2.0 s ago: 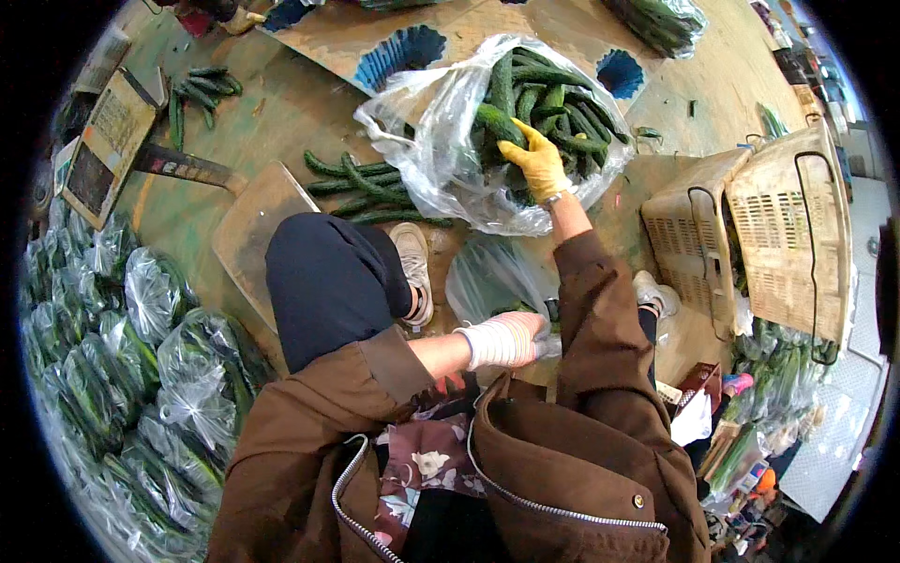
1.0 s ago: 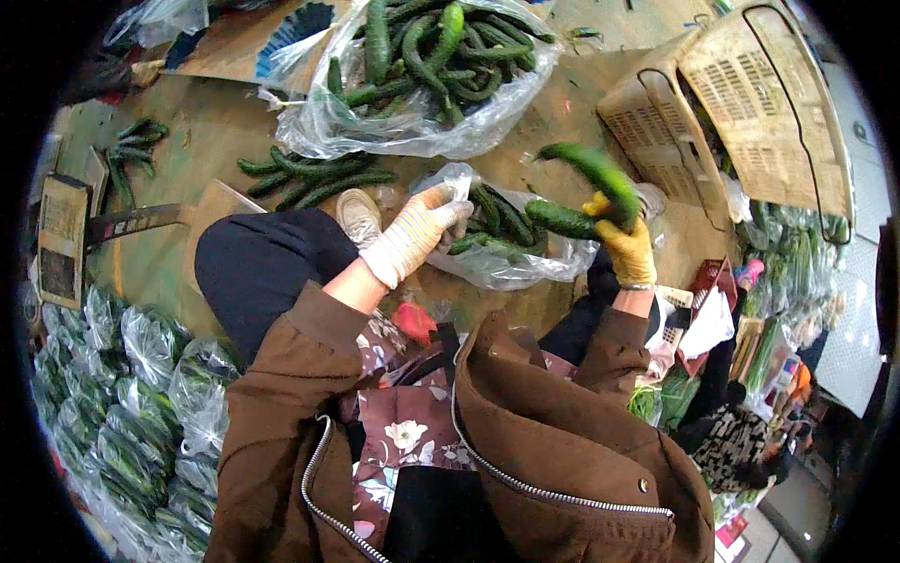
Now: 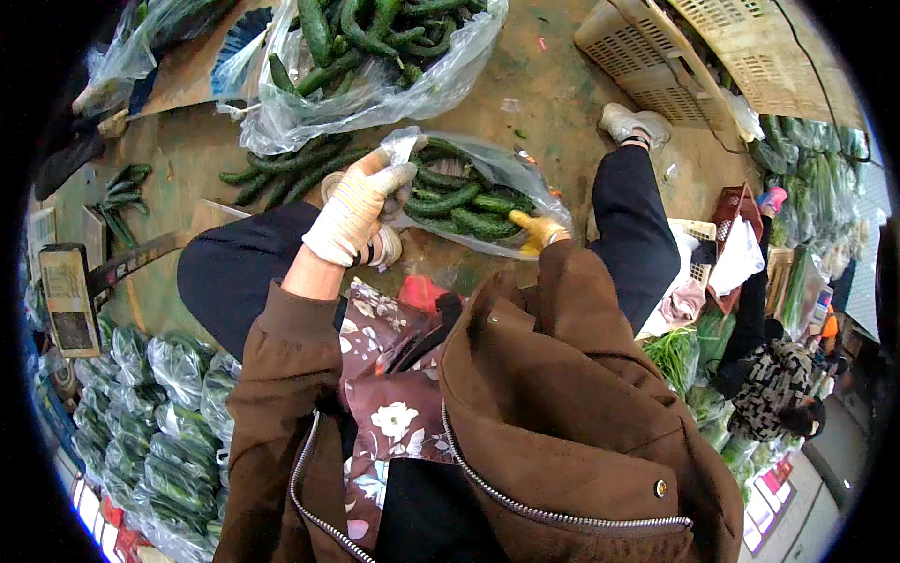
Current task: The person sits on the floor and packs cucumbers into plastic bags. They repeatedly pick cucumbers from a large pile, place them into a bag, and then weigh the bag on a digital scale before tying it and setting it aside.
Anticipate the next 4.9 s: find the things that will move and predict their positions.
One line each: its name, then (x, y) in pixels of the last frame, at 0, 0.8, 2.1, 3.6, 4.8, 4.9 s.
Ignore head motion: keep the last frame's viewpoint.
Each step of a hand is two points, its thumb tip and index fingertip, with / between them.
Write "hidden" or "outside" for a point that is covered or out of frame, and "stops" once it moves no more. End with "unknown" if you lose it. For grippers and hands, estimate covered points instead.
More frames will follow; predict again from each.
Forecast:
small clear plastic bag: (475, 194) (478, 186) (472, 181) (494, 195) stops
pair of curved cucumbers: (475, 218) (491, 182) (491, 181) (468, 191) hidden hidden
left hand: (411, 169)/(418, 151) (441, 190)/(446, 174) (448, 179)/(455, 160) (411, 180)/(425, 180) (422, 146)/(430, 149) (464, 182)/(460, 193)
right hand: (515, 210)/(522, 212) (505, 198)/(527, 185) (517, 201)/(512, 184) (602, 211)/(630, 219) (616, 234)/(599, 178) (598, 224)/(586, 190)

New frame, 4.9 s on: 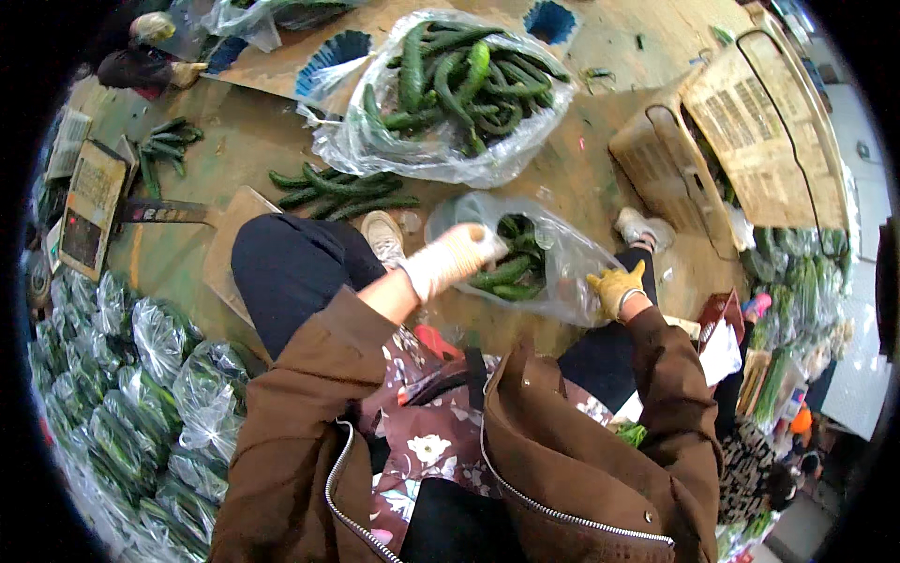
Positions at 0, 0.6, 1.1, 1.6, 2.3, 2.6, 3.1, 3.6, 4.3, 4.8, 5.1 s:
small clear plastic bag: (523, 260) (448, 234) (498, 246) (525, 266) (526, 234) (487, 227) (495, 231) (526, 238) (523, 232) (526, 242) (530, 242)
long dark hooked cucumber: (411, 66) (405, 50) (558, 59) (635, 236) (510, 241) hidden hidden hidden hidden hidden hidden
slender curved cucumber: (446, 91) (446, 91) (446, 91) (446, 91) (446, 91) (446, 91) (537, 35) (480, 234) hidden hidden hidden
thick dark cucumber: hidden hidden hidden hidden hidden hidden hidden hidden (479, 208) (579, 247) (512, 258)
left hand: (507, 248)/(498, 257) (519, 279)/(508, 272) (526, 271)/(511, 262) (476, 221)/(481, 213) (483, 231)/(493, 217) (499, 267)/(508, 256) (493, 250)/(501, 244) (455, 191)/(461, 179) (466, 211)/(475, 190) (475, 210)/(476, 195) (475, 216)/(478, 199)
right hand: (599, 306)/(593, 276) (388, 101)/(392, 77) (588, 130)/(562, 111) (572, 250)/(567, 224) (548, 254)/(545, 243) (480, 121)/(476, 108) (528, 90)/(513, 64) (490, 275)/(489, 262) (501, 218)/(500, 199) (596, 233)/(596, 234) (548, 246)/(524, 250)

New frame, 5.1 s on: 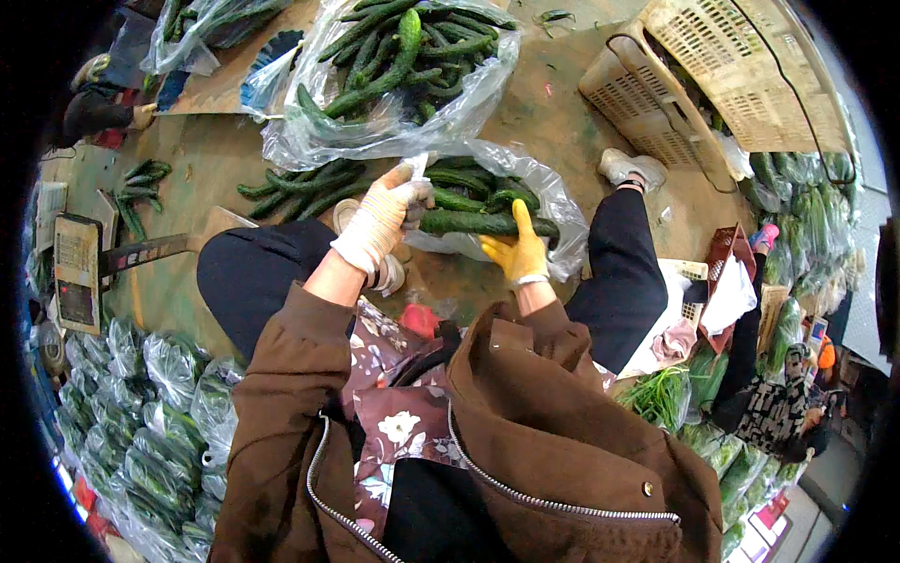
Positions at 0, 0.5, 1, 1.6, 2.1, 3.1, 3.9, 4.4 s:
small clear plastic bag: (495, 205) (492, 193) (492, 197) (491, 192) (494, 200) (486, 206) (424, 207) (442, 208)
thick dark cucumber: (488, 224) (458, 173) (476, 179) hidden hidden hidden hidden hidden
long cucumber with light green tip: (382, 82) (382, 82) (382, 82) (382, 82) (382, 82) (382, 82) (382, 76) (404, 109)
left hand: (428, 188)/(432, 169) (419, 183)/(423, 167) (435, 195)/(445, 184) (436, 186)/(447, 185) (430, 184)/(440, 175) (490, 265)/(497, 252) (478, 247)/(472, 239) (491, 250)/(478, 234)
right hand: (523, 206)/(501, 214) (461, 178)/(467, 172) (517, 177)/(530, 174) (526, 201)/(540, 201) (556, 188)/(554, 192) (488, 180)/(496, 159) (393, 94)/(387, 81) (432, 108)/(422, 102)

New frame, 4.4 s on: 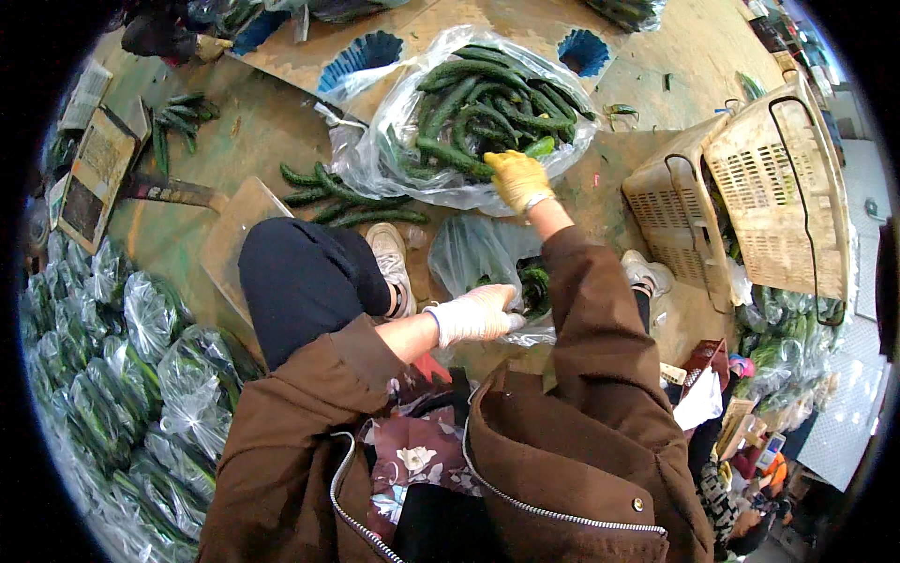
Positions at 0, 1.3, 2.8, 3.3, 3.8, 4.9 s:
small clear plastic bag: (487, 270) (541, 289) (538, 281) (526, 282) (521, 291) (464, 270)
long cucumber with light green tip: (485, 169) (616, 295) (520, 273) (531, 321) (530, 326) hidden
left hand: (521, 322)/(510, 304) (497, 258)/(506, 245) (492, 264)/(499, 265) (493, 286)/(491, 286) (505, 313)/(501, 308) (505, 338)/(503, 329)
right hand: (499, 170)/(490, 160) (649, 288)/(632, 260) (446, 275)/(459, 268) (594, 339)/(601, 331) (579, 342)/(584, 321) (425, 138)/(437, 127)

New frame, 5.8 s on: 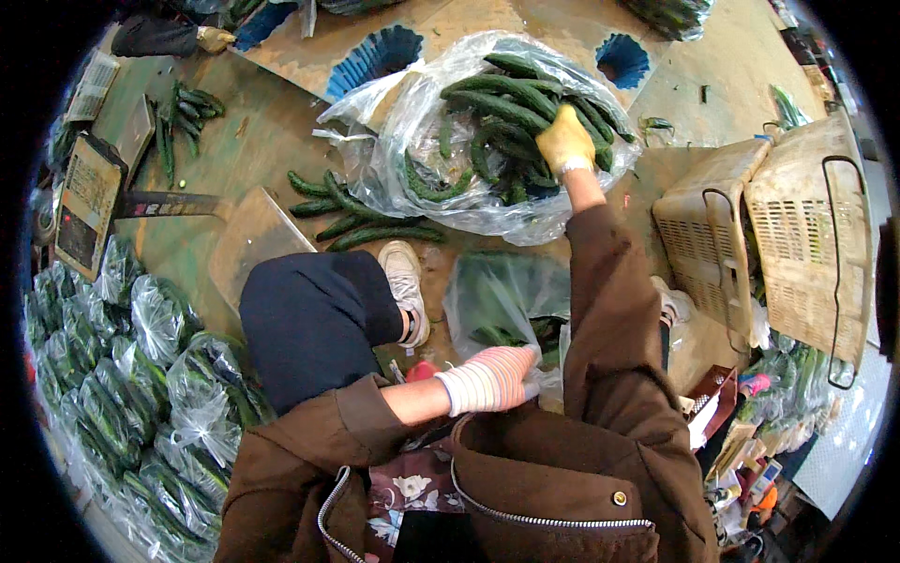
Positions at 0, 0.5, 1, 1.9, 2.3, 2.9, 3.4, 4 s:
small clear plastic bag: (506, 310) (545, 338) (555, 333) (545, 325) (547, 333) (514, 313) (487, 302) (542, 328)
pair of long dark cucumbers: (509, 101) (623, 324) (549, 306) hidden hidden hidden hidden hidden
straight dark cucumber: hidden hidden hidden (621, 251) (540, 330) hidden hidden hidden
thin C-shaped cucumber: (433, 193) (433, 193) (433, 193) (433, 193) (433, 193) (433, 193) (428, 192) (534, 325)
left hand: (540, 383)/(525, 364) (499, 297)/(508, 278) (513, 341)/(527, 321) (495, 296)/(504, 292) (519, 343)/(525, 335) (519, 364)/(523, 351) (524, 363)/(517, 350) (489, 290)/(493, 277)
right hand: (547, 130)/(559, 120) (649, 364)/(675, 348) (581, 315)/(584, 305) (654, 306)/(646, 271) (537, 335)/(535, 320) (510, 233)/(511, 219) (451, 192)/(456, 176) (576, 356)/(573, 341)

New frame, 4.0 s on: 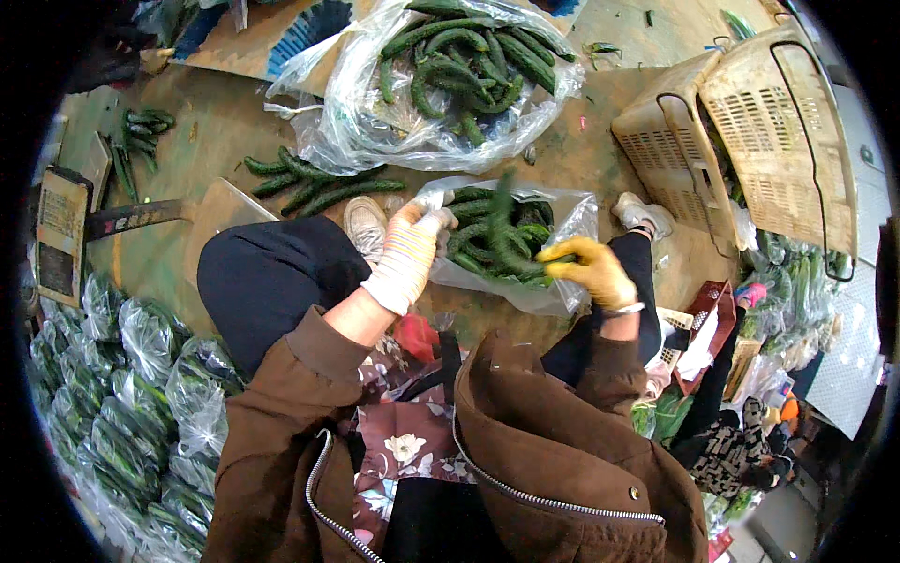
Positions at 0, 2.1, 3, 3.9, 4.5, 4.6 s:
long ridged green cucumber: hidden hidden (590, 129) (533, 233) (507, 276) (490, 285)
left hand: (447, 212)/(450, 200) (494, 255)/(499, 247) (469, 221)/(476, 216) (475, 240)/(486, 220) (478, 254)/(486, 238) (476, 253)/(485, 237)
right hand: (553, 270)/(547, 256) (513, 154)/(489, 145) (590, 182)/(556, 168) (552, 265)/(545, 245) (505, 278)/(495, 280) (509, 279)/(499, 281)

